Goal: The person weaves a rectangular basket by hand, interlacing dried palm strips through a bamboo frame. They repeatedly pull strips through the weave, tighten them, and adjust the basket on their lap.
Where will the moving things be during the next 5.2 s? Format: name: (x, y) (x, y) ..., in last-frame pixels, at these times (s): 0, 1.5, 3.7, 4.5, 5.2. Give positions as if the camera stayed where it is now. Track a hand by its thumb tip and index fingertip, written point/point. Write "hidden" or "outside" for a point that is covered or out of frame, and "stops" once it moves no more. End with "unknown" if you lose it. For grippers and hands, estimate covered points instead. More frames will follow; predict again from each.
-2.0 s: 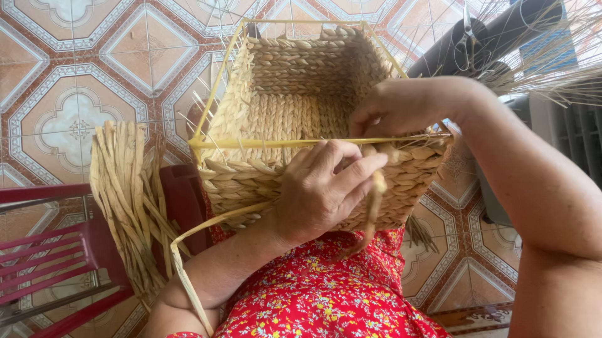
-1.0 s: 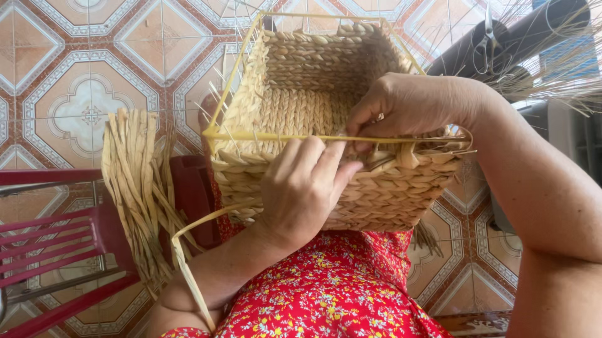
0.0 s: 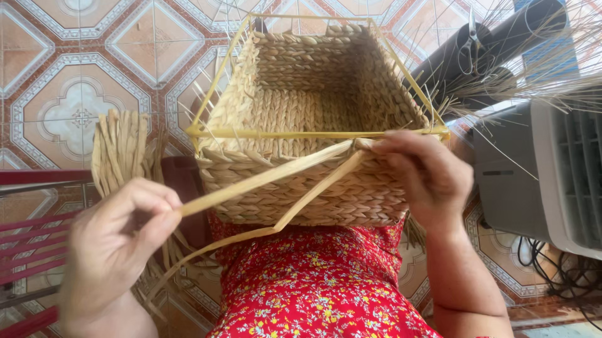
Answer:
long tan palm strip: (278, 228) (278, 228) hidden (369, 63) (424, 73)
pale twisted palm strip: (263, 178) (459, 226) (390, 248) (397, 246) (312, 260)
left hand: (182, 204)/(182, 212) (347, 133)/(339, 139) (372, 168)/(373, 148) (374, 164)/(374, 146) (368, 170)/(366, 153)
right hand: (386, 149)/(386, 132) (421, 213)/(426, 194) unknown

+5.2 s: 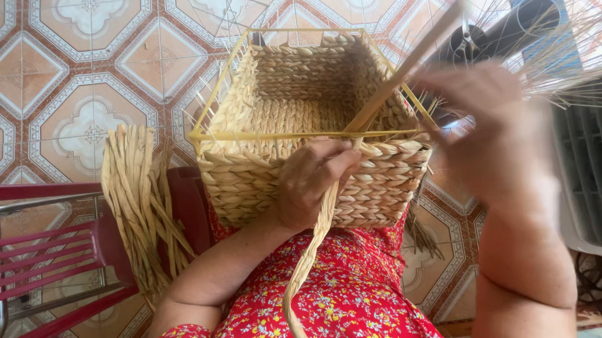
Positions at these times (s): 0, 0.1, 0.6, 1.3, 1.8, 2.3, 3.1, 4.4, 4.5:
long tan palm strip: (404, 71) (363, 59) (368, 103) (423, 245) (455, 231) (414, 304) (424, 271) (445, 233) (495, 190)
pale twisted palm strip: (307, 258) (306, 258) (294, 256) (294, 258) (300, 264) (392, 249) (433, 162) (390, 162) (391, 165)
left hand: (360, 169)/(356, 152) (359, 169)/(357, 152) (355, 167)/(348, 155) (354, 169)/(352, 153) (356, 168)/(363, 145) (375, 159)/(378, 145) (381, 155)/(391, 144) (388, 137)/(380, 135) (390, 136)/(382, 132)
right hand: (408, 122)/(412, 76) (359, 154)/(354, 115) (375, 149)/(362, 145) (506, 206)/(483, 209) (428, 191)/(430, 170) (381, 201)/(373, 181) (447, 170)/(462, 151) (399, 165)/(402, 152) (404, 170)/(407, 151)

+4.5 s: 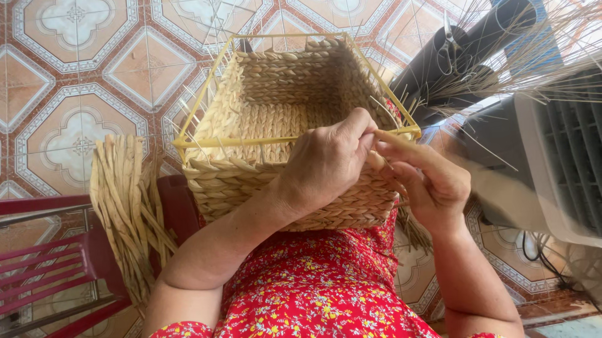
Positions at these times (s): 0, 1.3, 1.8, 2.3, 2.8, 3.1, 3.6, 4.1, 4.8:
long tan palm strip: (480, 183) (496, 134) (510, 129) (530, 147) (413, 192) (429, 179) (427, 170) (489, 166) (471, 201)
pale twisted palm strip: (378, 163) (398, 161) (395, 150) (459, 178) (440, 142) (415, 150) (421, 133) (424, 139) (378, 147)
left hand: (374, 134)/(366, 131) (382, 150)/(382, 135) (385, 146)/(390, 135) (387, 144)/(388, 140) (390, 145)/(384, 142) (399, 158)/(406, 143) (382, 150)/(377, 126) (395, 160)/(394, 137) (394, 172)/(399, 158)
right hand: (392, 167)/(393, 149) (425, 169)/(431, 161) (415, 145)/(412, 144) (411, 153)/(411, 130) (405, 165)/(411, 154) (426, 153)/(432, 139) (443, 154)/(449, 143) (564, 178)/(560, 170) (438, 154)/(431, 142)

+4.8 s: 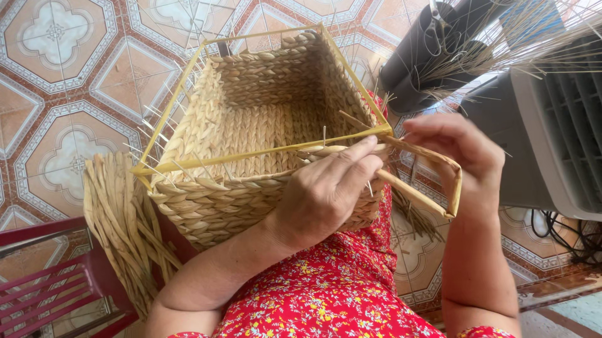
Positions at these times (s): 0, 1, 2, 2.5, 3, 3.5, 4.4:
rectangular woven basket: (268, 134) (271, 132) (273, 133) (275, 131) (275, 134) (275, 135) (287, 149)
long tan palm strip: (455, 192) (426, 205) (427, 191) (400, 156) (430, 186) (417, 150) (240, 86)
pale twisted palm strip: (353, 146) (352, 147) (403, 130) (419, 122) (446, 126) (439, 118) (7, 138)
left hand: (372, 171)/(375, 156) (379, 191)/(371, 170) (375, 182)/(381, 152) (372, 165)/(382, 143) (352, 136)/(362, 77) (372, 131)/(386, 94) (127, 114)/(53, 61)
right hand: (418, 147)/(410, 135) (390, 136)/(380, 130) (401, 123)/(404, 126) (449, 106)/(449, 111) (492, 123)/(489, 129) (421, 153)/(421, 145) (427, 81)/(426, 66)

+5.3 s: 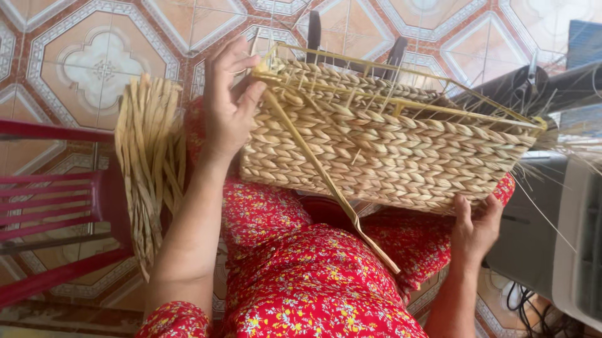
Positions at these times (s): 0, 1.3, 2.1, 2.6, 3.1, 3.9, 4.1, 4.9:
rectangular woven basket: (386, 141) (391, 132) (392, 134) (396, 135) (397, 135) (395, 135) (401, 135) (396, 132)
long tan palm strip: (331, 185) (272, 187) (310, 181) (398, 7) (396, 81) (342, 80) (321, 74) hidden
pale twisted palm strip: (306, 99) (325, 67) (318, 94) (307, 85) (317, 97) (324, 109) hidden hidden
left hand: (264, 79)/(250, 46) (282, 59)/(278, 59) (277, 59)/(280, 62) (292, 63)/(288, 66) (302, 64)/(302, 68) (300, 63)/(296, 70) (303, 74)/(301, 77) (313, 63)/(312, 66)
right hand: (462, 196)/(488, 188) (274, 87)/(274, 78) (323, 115)/(331, 100) (327, 85)/(317, 61) (341, 92)/(352, 70) (344, 123)/(329, 123) (372, 95)/(361, 93) (321, 90)/(326, 78)

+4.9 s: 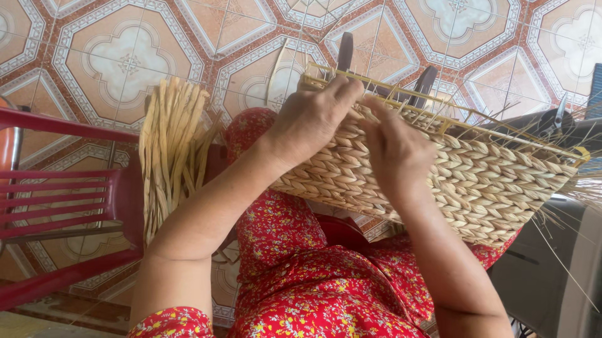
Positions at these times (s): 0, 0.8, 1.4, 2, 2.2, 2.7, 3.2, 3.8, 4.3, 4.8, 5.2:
rectangular woven basket: (419, 161) (408, 150) (408, 150) (408, 150) (408, 150) (419, 164) (421, 166) (423, 165) (417, 168) stops
long tan palm strip: hidden (371, 122) (371, 134) (366, 138) (366, 138) (406, 157) (439, 197) (407, 156) (382, 124) (360, 128) (397, 132)
slender golden palm strip: hidden hidden (153, 158) (325, 174) (397, 198) (482, 275) (446, 183) (439, 174) (455, 68) (421, 102) (405, 186)
left hand: (354, 91)/(354, 94) (239, 74)/(232, 56) (163, 145)/(157, 146) (281, 208)/(292, 207) (337, 220)/(341, 211) (346, 105)/(341, 100) (338, 121)/(334, 119) (347, 109)/(337, 112) (354, 101)/(346, 108) (359, 98)/(354, 100) (373, 117)/(373, 121)
right hand: (360, 120)/(367, 110) (428, 146)/(440, 145) (453, 176)/(449, 175) (390, 182)/(383, 167) (449, 182)/(439, 177) (492, 177)/(500, 177) (357, 118)/(363, 108) (349, 118)/(364, 110) (383, 129)/(389, 129) (368, 121)/(374, 115) (404, 142)/(417, 142)

